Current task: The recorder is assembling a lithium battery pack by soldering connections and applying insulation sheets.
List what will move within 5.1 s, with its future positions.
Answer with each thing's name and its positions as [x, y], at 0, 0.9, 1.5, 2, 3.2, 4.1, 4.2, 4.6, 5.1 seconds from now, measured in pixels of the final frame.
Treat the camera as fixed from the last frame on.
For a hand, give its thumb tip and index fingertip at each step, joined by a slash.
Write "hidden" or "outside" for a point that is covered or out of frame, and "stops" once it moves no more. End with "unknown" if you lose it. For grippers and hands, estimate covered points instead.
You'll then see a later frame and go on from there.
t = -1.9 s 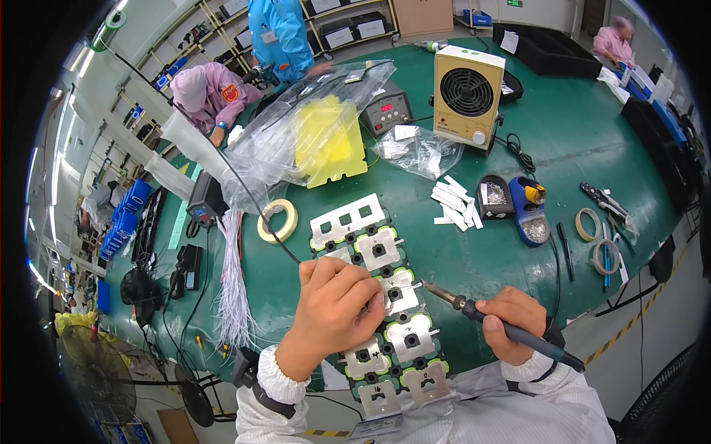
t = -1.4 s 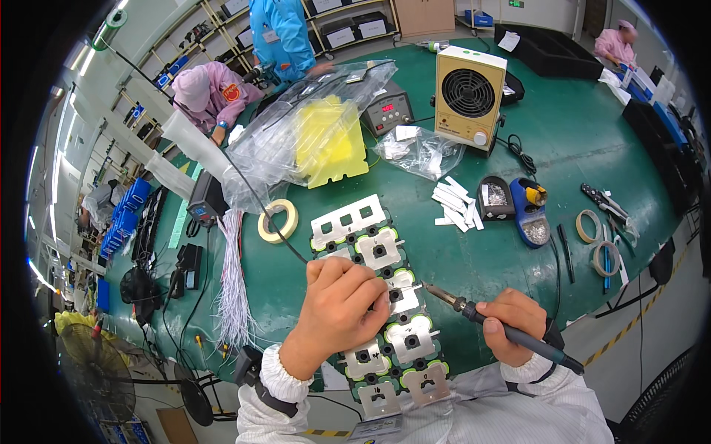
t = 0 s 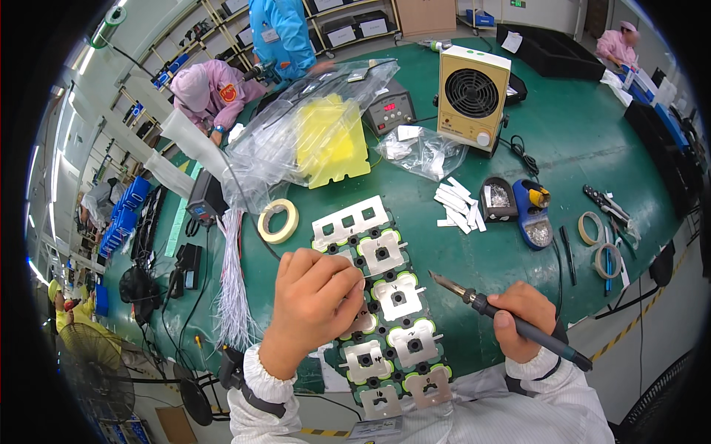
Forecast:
soldering iron with dark handle: [505, 319] [487, 288] [486, 289] [488, 288] [496, 284] [484, 293] [484, 293] [487, 293] [523, 262]
solder wire in black sleeve: [253, 222] [252, 209] [260, 205] [266, 204] [221, 245] stops
left hand: [354, 284]/[356, 279] [364, 258]/[362, 253] [369, 256]/[367, 252] [376, 256]/[375, 250] [297, 274]/[298, 273] [304, 280]/[302, 277] unknown
right hand: [491, 315]/[492, 299] [464, 279]/[463, 264] [463, 280]/[463, 265] [464, 281]/[463, 266] [471, 274]/[472, 261] [458, 281]/[458, 269] [458, 281]/[458, 269] [460, 281]/[460, 268] [506, 249]/[508, 237]

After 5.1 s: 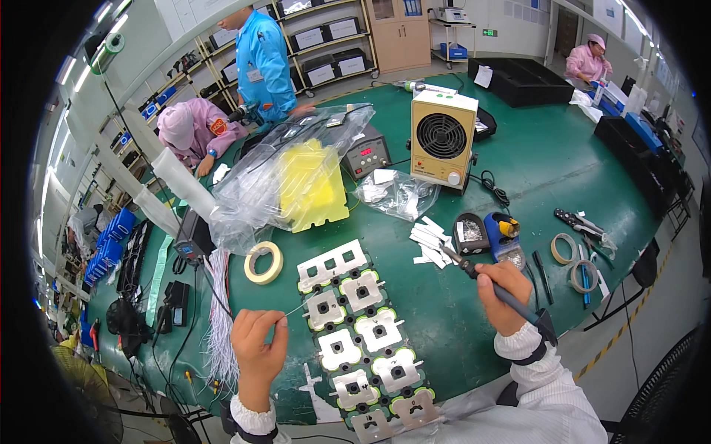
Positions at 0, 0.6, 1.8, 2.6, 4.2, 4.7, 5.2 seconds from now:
soldering iron with dark handle: [495, 289] [504, 279] [398, 276] stops
solder wire in black sleeve: [211, 285] [195, 285] [210, 251] [215, 248] [209, 258] [207, 255] [208, 271]
left hand: [281, 322]/[280, 318] [276, 311]/[273, 308] [299, 271]/[296, 269] [304, 270]/[302, 267] [302, 268]/[299, 264] [290, 269]/[288, 264] [297, 268]/[295, 263]
right hand: [479, 279]/[479, 268] [492, 262]/[495, 248] [374, 274]/[370, 261] stops

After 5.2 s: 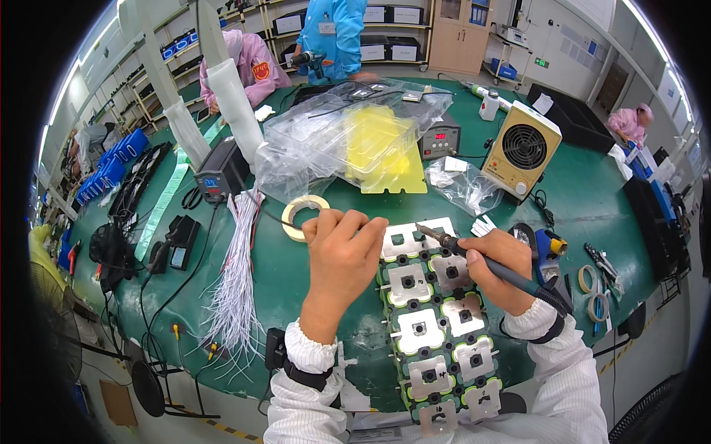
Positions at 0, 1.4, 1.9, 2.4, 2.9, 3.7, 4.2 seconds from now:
soldering iron with dark handle: [494, 266] [507, 268] [489, 311] [478, 313] [477, 312] [483, 316] [491, 361]
solder wire in black sleeve: [260, 209] [254, 210] [251, 257] [252, 255] [254, 253] [252, 257] [265, 281]
left hand: [376, 231]/[381, 225] [364, 245]/[366, 239] [339, 304]/[336, 303] [346, 303]/[341, 302] [349, 301]/[346, 301] [345, 301]/[344, 300] [362, 339]/[362, 341]
right hand: [471, 256]/[467, 244] [486, 258]/[481, 243] [465, 309]/[455, 294] [453, 312]/[442, 298] [455, 311]/[444, 297] [466, 316]/[455, 301] [474, 358]/[463, 348]

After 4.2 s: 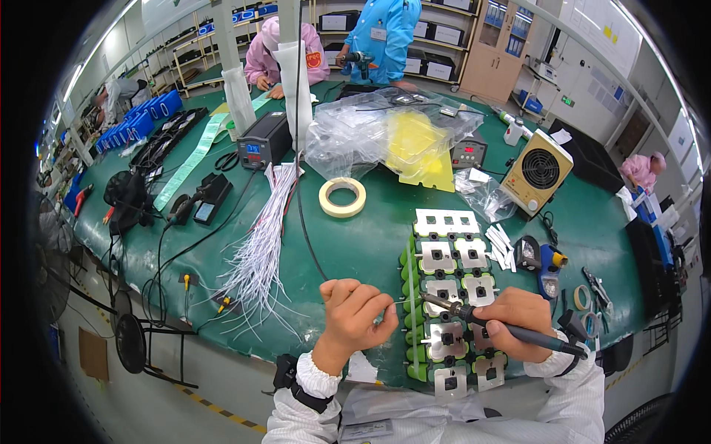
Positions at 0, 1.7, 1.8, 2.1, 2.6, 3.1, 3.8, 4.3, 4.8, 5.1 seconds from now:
soldering iron with dark handle: [503, 327] [511, 332] [512, 336] [509, 368] [509, 368] [509, 368] [510, 366] [569, 306] [547, 290] [544, 307]
solder wire in black sleeve: [306, 236] [307, 268] [310, 269] [318, 274] [321, 275] [325, 272] [298, 276] [296, 272] [307, 278] [296, 310]
left hand: [385, 304]/[387, 305] [388, 336]/[392, 333] [389, 339]/[394, 336] [394, 346]/[397, 346] [396, 345]/[399, 345] [400, 344]/[403, 344] [379, 348]/[382, 349] [357, 341]/[358, 340] [357, 335]/[359, 333] [357, 377]/[358, 379]
right hand: [489, 325]/[480, 313] [500, 332]/[492, 319] [502, 337]/[493, 324] [495, 370]/[487, 357] [494, 367]/[486, 356] [493, 367]/[485, 357] [495, 367]/[488, 355] [574, 304]/[568, 295] [542, 275]/[544, 269] [546, 302]/[548, 289]

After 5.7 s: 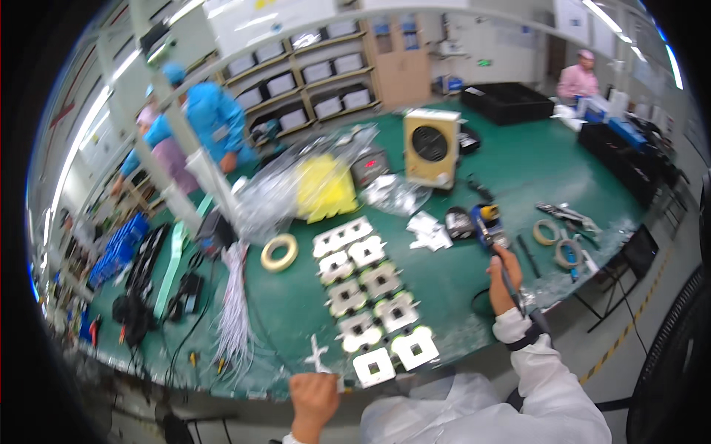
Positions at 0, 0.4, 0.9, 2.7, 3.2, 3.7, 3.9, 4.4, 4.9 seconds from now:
soldering iron with dark handle: [501, 266] [528, 237] [511, 221] stops
solder wire in black sleeve: [264, 333] [266, 302] [264, 297] [252, 287] [248, 288] [249, 283] stops
yellow insulation sheet: [324, 189] [324, 189] [324, 189] [324, 189] [324, 189] [324, 189] [324, 189] [330, 193] [365, 182]
left hand: [333, 382]/[334, 380] [309, 339]/[307, 338] [309, 336]/[303, 340] [277, 265]/[269, 263] [270, 275]/[267, 276] [275, 273]/[274, 278] [286, 282]/[285, 286] [299, 283]/[297, 288] [297, 280]/[296, 285]
right hand: [496, 259]/[495, 247] [518, 225]/[515, 227] [476, 254]/[473, 254] unknown

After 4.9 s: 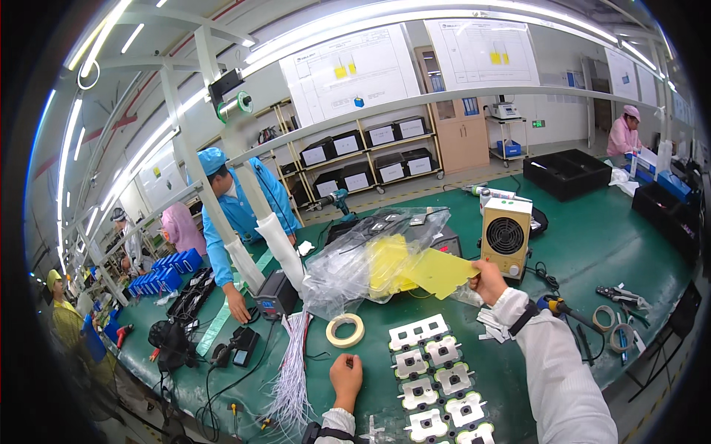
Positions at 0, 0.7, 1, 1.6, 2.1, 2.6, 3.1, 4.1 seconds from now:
yellow insulation sheet: [438, 272] [411, 365] [393, 390] [523, 334] [444, 393] [434, 398] [440, 390] [438, 390]
left hand: [356, 356]/[354, 360] [385, 404]/[409, 378] [386, 410]/[385, 395] [358, 437]/[356, 424] outside outside outside outside
right hand: [473, 263]/[469, 265] [486, 413]/[469, 408] [476, 442]/[476, 424] [566, 346]/[560, 317] [497, 397]/[493, 372] [507, 422]/[504, 415] [498, 441]/[497, 427] [493, 441]/[493, 426]

